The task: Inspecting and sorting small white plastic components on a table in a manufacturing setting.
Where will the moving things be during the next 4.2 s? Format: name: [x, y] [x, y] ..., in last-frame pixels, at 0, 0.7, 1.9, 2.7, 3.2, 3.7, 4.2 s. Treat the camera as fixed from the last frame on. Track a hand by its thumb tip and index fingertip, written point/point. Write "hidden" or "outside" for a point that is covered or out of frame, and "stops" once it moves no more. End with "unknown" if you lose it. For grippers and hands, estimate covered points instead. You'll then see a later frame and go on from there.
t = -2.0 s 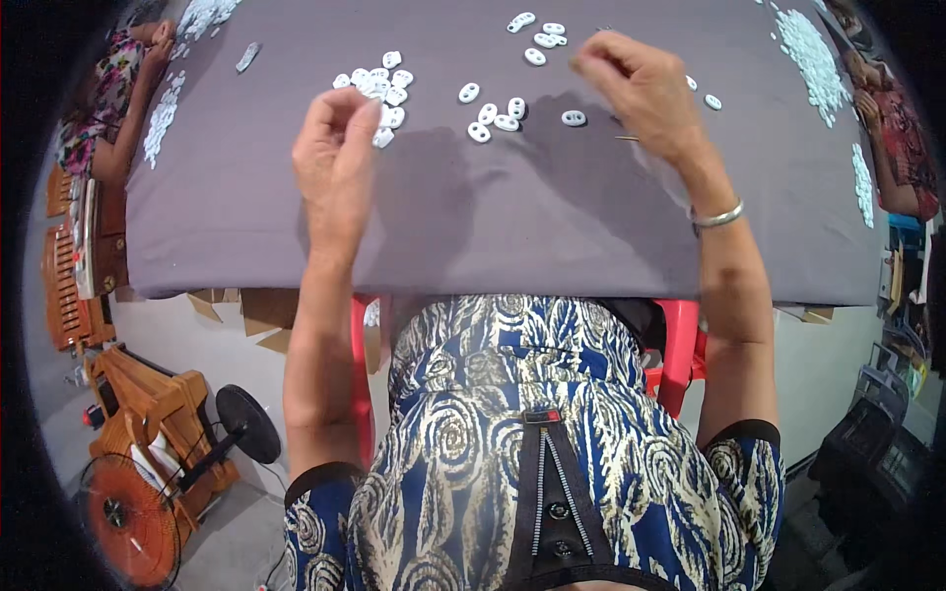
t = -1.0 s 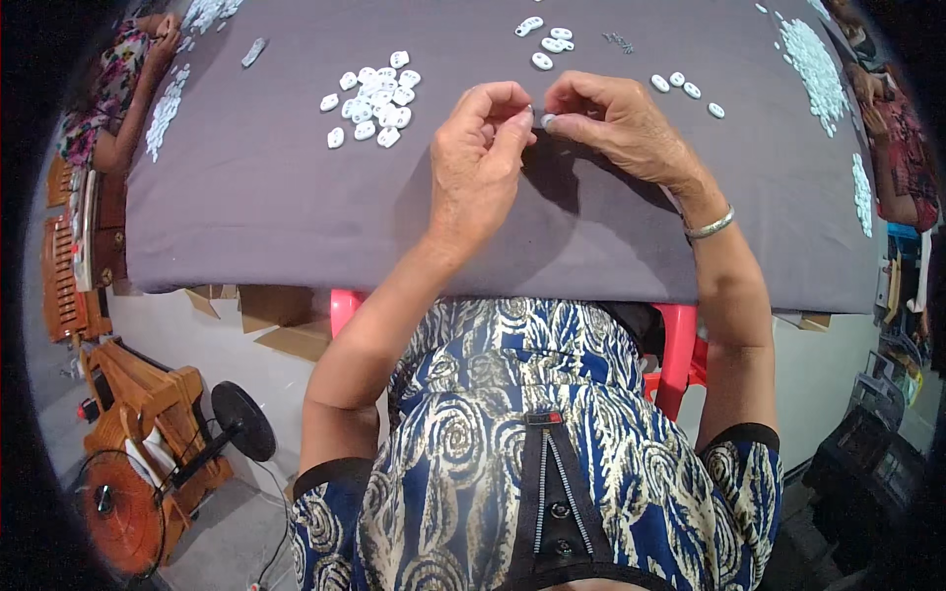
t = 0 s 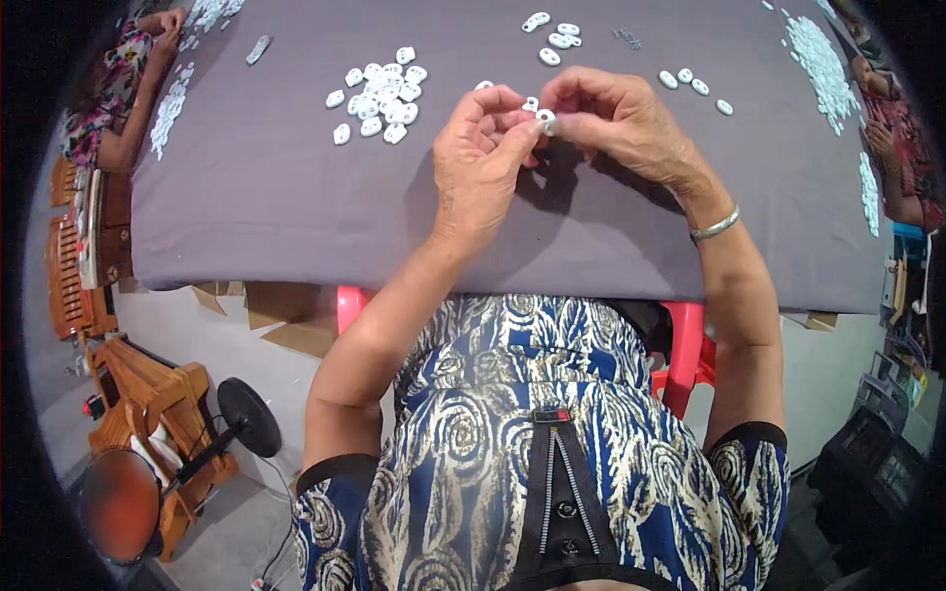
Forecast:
white oval two-hole plastic shell: [545, 121] [563, 161] stops
small white plastic insert: [538, 124] hidden [521, 103] [524, 109] [519, 108] [513, 107] [520, 114]
left hand: [538, 123]/[524, 98] [492, 99]/[489, 91] [518, 114]/[499, 80] [510, 112]/[504, 91] [507, 112]/[516, 98] [500, 111]/[507, 101] [507, 117]/[512, 102]
right hand: [556, 119]/[550, 116] [602, 76]/[598, 71] [533, 90]/[525, 89] [542, 108]/[547, 98] [534, 121]/[533, 108] [529, 113]/[535, 101] [537, 115]/[538, 118]

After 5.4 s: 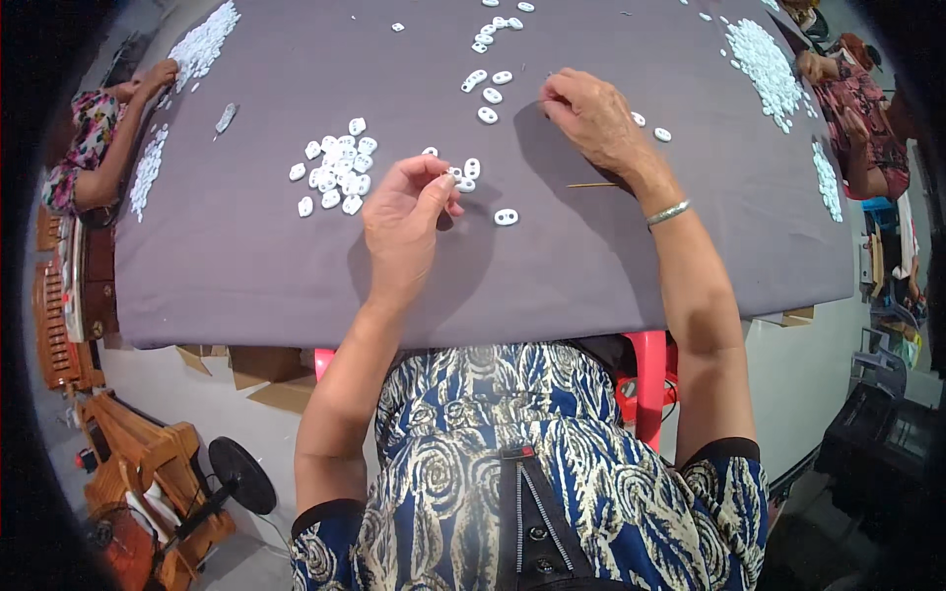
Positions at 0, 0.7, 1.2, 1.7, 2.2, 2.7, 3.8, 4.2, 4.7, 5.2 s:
right hand: [553, 98]/[558, 96] [569, 100]/[568, 96] [578, 96]/[577, 92] [568, 109]/[576, 107] [568, 99]/[573, 96] [563, 129]/[573, 123] [578, 116]/[566, 110] [584, 111]/[573, 107] [572, 110]/[557, 97] [586, 93]/[576, 81]

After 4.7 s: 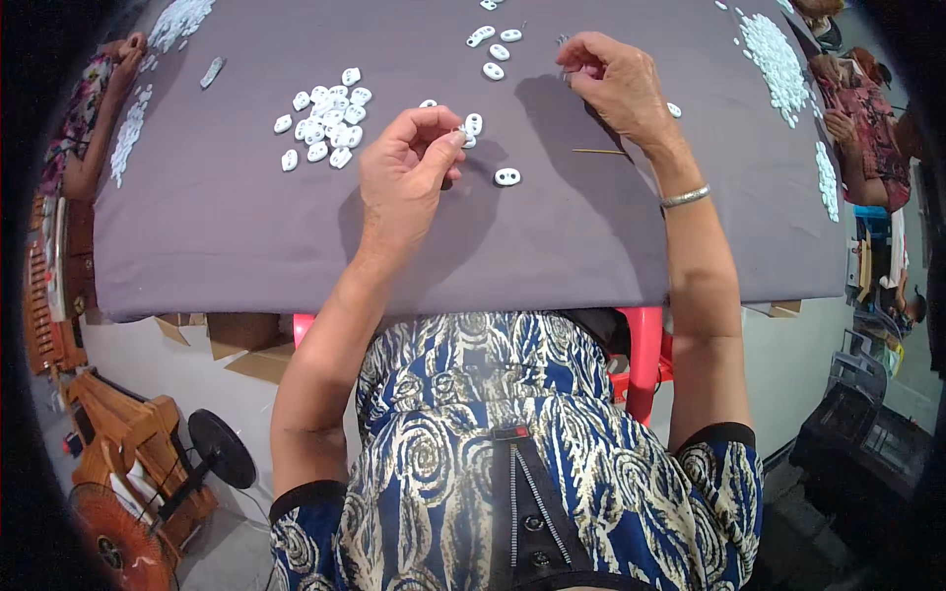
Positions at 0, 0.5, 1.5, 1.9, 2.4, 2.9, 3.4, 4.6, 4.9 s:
left hand: [460, 134]/[460, 124] [462, 132]/[462, 124] [466, 130]/[469, 121] [464, 130]/[466, 122] [482, 137]/[473, 117] [458, 128]/[453, 114] [435, 120]/[429, 102] [440, 121]/[438, 107] [441, 121]/[438, 104]
right hand: [582, 75]/[567, 60] [597, 60]/[588, 47] [576, 56]/[572, 54] [553, 56]/[554, 73] [519, 68]/[533, 99] [509, 75]/[519, 85] [599, 42]/[595, 31] [563, 52]/[562, 44] [562, 55]/[564, 52]

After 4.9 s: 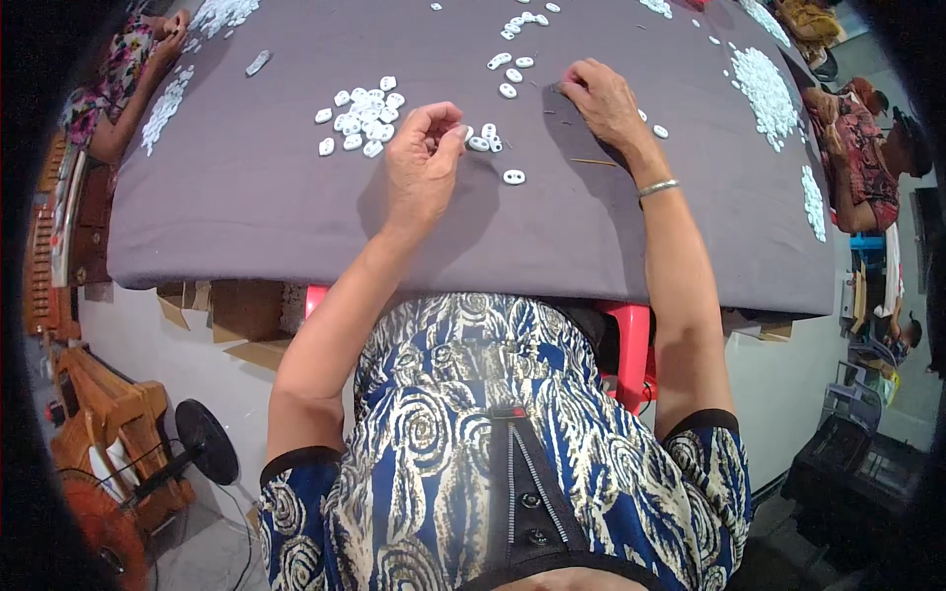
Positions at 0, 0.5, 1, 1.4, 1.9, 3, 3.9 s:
left hand: [461, 129]/[460, 115] [460, 127]/[459, 113] [462, 128]/[460, 113] [462, 128]/[460, 113] [462, 129]/[460, 113] [476, 136]/[475, 127] [472, 135]/[472, 126]
right hand: [567, 82]/[569, 80] [588, 77]/[589, 75] [571, 91]/[575, 86] [580, 82]/[579, 85] [587, 78]/[591, 80] [568, 73]/[563, 78] [576, 75]/[574, 75]

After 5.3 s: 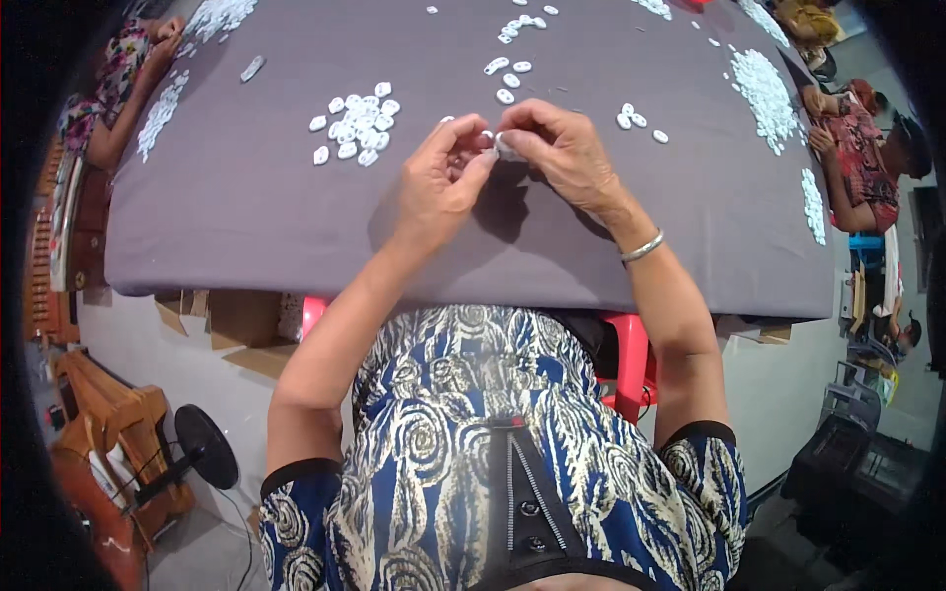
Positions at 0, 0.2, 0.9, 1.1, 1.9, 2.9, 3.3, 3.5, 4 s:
white oval two-hole plastic shell: [503, 143] [499, 149] [491, 144] [497, 146] [495, 144] [448, 134] [449, 136] [461, 140] [487, 141]
left hand: [489, 155]/[486, 128] [492, 156]/[486, 127] [486, 146]/[489, 135] [495, 155]/[497, 136] [486, 149]/[493, 135] [454, 138]/[451, 120] [456, 136]/[455, 122] [463, 142]/[465, 124] [493, 158]/[490, 130]
right hand: [508, 137]/[506, 131] [502, 139]/[497, 139] [501, 141]/[499, 149] [507, 137]/[507, 154] [505, 135]/[505, 152] [514, 151]/[521, 147] [497, 149]/[499, 140] stops

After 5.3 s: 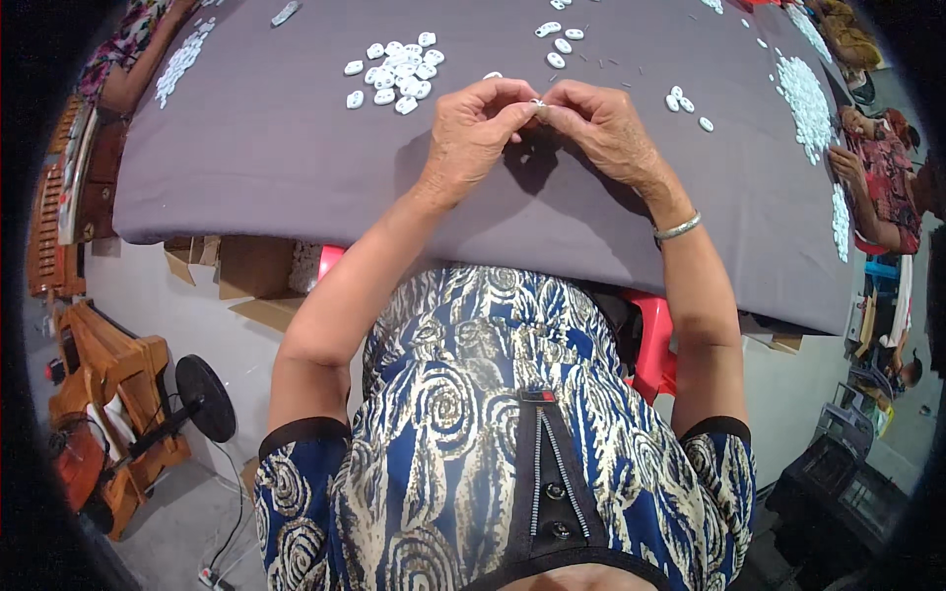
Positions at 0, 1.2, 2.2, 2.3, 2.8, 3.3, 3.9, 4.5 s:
white oval two-hole plastic shell: [538, 103] [530, 94] [527, 95] [526, 95] [520, 94] [525, 94] hidden hidden
left hand: [530, 104]/[537, 100] [524, 94]/[524, 85] [529, 100]/[514, 78] [528, 100]/[514, 78] [528, 100]/[510, 74] [518, 97]/[502, 71] [483, 90]/[475, 65] [488, 95]/[477, 69]
right hand: [544, 110]/[544, 110] [539, 72]/[533, 74] [534, 75]/[530, 84] [534, 76]/[531, 86] [529, 84]/[532, 95] [546, 68]/[537, 75] [508, 95]/[506, 96] [524, 95]/[522, 97]

